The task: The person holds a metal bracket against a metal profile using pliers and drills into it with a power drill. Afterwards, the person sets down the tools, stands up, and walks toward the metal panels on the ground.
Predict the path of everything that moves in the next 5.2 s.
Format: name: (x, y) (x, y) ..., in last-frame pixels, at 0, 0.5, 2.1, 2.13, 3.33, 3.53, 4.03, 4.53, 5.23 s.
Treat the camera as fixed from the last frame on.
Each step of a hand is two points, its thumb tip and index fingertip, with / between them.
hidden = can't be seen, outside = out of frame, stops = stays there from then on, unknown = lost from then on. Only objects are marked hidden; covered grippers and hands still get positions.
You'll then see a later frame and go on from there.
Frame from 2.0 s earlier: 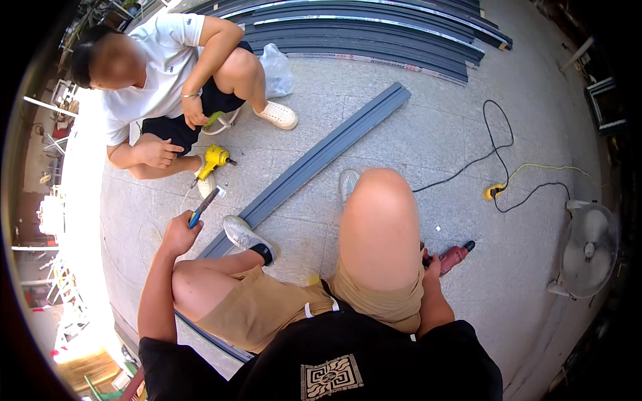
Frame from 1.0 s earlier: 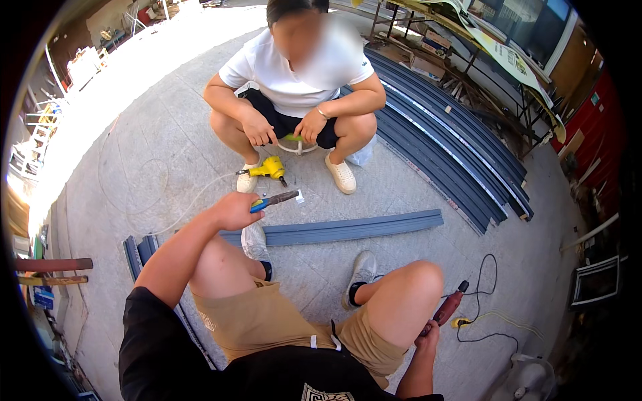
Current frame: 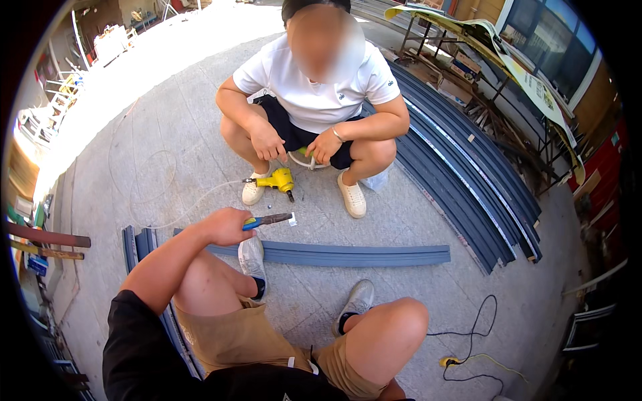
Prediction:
blue and yellow handled pliers: (263, 221) (265, 210) (264, 205) (261, 206) (261, 207) (265, 207) (260, 197) (250, 200) (247, 222)
red and black power drill: hidden hidden hidden hidden hidden hidden hidden (386, 338) (436, 328)
small metal bracket: (293, 218) (296, 202) (294, 196) (291, 197) (292, 200) (296, 199) (290, 190) (276, 192) (279, 216)
left hand: (254, 232)/(244, 226) (258, 222)/(248, 215) (252, 215)/(246, 209) (251, 215)/(245, 209) (251, 220)/(244, 212) (255, 220)/(248, 213) (253, 214)/(247, 208) (246, 215)/(235, 217) (248, 234)/(236, 232)
right hand: (380, 350)/(380, 352) (409, 294)/(413, 290) outside outside (399, 379)/(393, 368) (471, 337)/(461, 338) (392, 359)/(386, 356) (366, 371)/(360, 375) (388, 349)/(377, 345)

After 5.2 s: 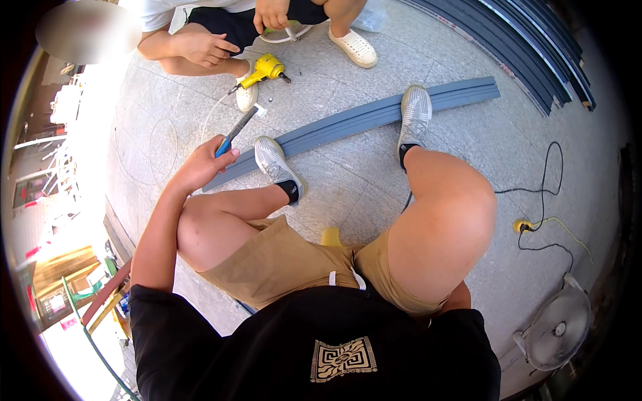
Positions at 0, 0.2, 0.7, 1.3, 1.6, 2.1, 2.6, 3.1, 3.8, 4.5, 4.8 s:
blue and yellow handled pliers: (230, 137) (237, 135) (258, 126) (302, 131) (312, 127) stops
red and black power drill: (503, 186) (523, 181) (583, 161) (413, 97) (365, 118) (361, 126) (357, 133) (354, 137) stops
small metal bracket: (261, 109) (269, 108) (288, 115) (322, 125) (330, 122) stops
left hand: (236, 148)/(226, 153) (244, 153)/(232, 153) (250, 146)/(244, 132) (286, 142)/(287, 132) (296, 135)/(298, 128) (298, 130)/(301, 124) (295, 131)/(300, 122) (296, 131)/(299, 124) stops
right hand: (457, 213)/(445, 210) (473, 204)/(460, 197) (576, 212)/(563, 189) (419, 120)/(430, 111) (366, 137)/(378, 123) (360, 145)/(373, 134) (358, 152)/(371, 142) (361, 153)/(371, 142) (362, 156)/(372, 145) stops

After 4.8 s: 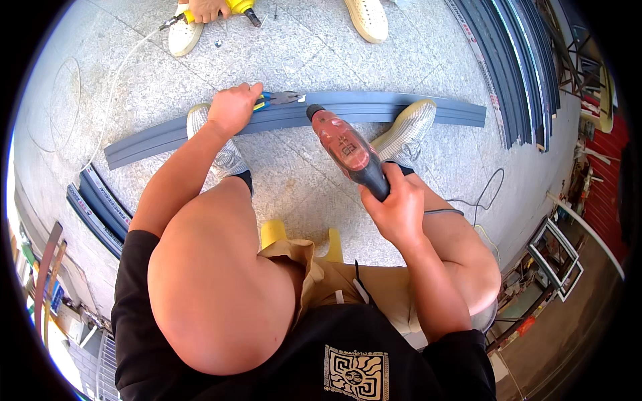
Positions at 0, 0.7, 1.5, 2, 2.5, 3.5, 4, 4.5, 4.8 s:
red and black power drill: (345, 146) (345, 140) (346, 138) (344, 137) (345, 131) (346, 117) (343, 110) (341, 112) (338, 114)
left hand: (246, 97)/(252, 92) (250, 96)/(254, 91) (251, 95)/(254, 90) (251, 96)/(254, 91) (249, 97)/(253, 90) (256, 95)/(258, 90) stops

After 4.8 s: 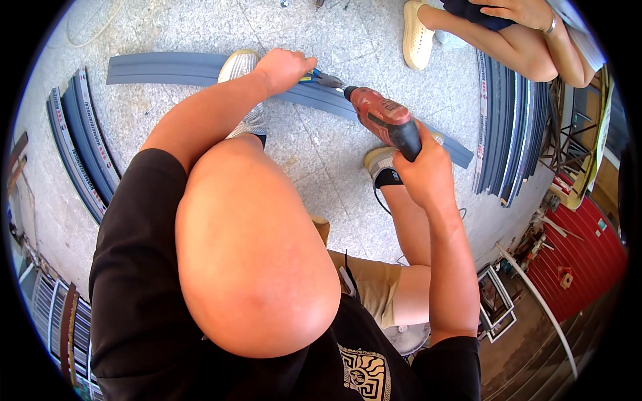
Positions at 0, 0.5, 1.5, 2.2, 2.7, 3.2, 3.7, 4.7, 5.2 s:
right hand: (402, 150)/(410, 118) (393, 161)/(405, 122) (402, 150)/(409, 113) (392, 159)/(401, 120) (394, 161)/(406, 123) (396, 158)/(408, 120) (393, 166)/(403, 126) (395, 160)/(405, 122) (396, 157)/(405, 120)

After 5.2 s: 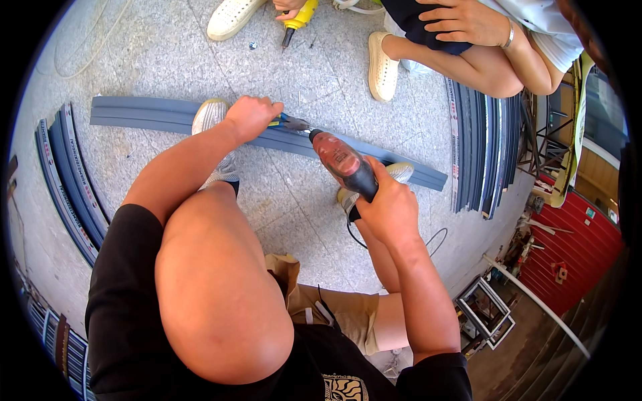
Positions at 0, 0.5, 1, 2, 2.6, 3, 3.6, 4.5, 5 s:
red and black power drill: (343, 162) (344, 162) (344, 161) (343, 159) (339, 239) (320, 252) stops
left hand: (267, 113)/(272, 108) (267, 113)/(272, 109) (267, 114)/(272, 108) (268, 114)/(272, 109) (260, 113)/(266, 108) (261, 112)/(266, 108) (263, 115)/(264, 114) (253, 110)/(264, 101) (259, 116)/(271, 105)
right hand: (362, 195)/(369, 158) (361, 195)/(369, 158) (361, 194)/(369, 157) (362, 195)/(367, 155) (366, 274)/(368, 230) (347, 276)/(337, 244) (346, 273)/(331, 243) (338, 264)/(326, 241) (340, 267)/(331, 243)

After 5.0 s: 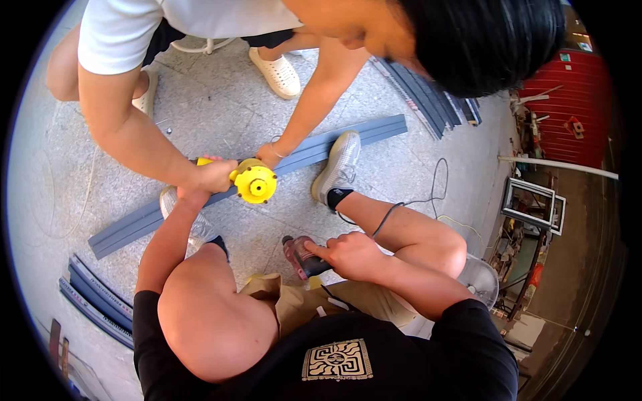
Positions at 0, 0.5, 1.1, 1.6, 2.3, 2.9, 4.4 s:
blue and yellow handled pliers: hidden hidden hidden (146, 245) hidden (142, 358) (212, 174)
red and black power drill: (304, 256) (295, 260) (302, 256) (303, 272) (333, 280) (336, 266) (335, 236)
left hand: (210, 178)/(213, 163) (201, 170)/(203, 166) (163, 191)/(161, 176) (163, 281)/(161, 271) unknown
right hand: (333, 257)/(312, 242) (332, 257)/(308, 244) (329, 258)/(312, 243) (325, 264)/(316, 255) (355, 265)/(346, 261) (354, 257)/(350, 254) (366, 235)/(346, 220)

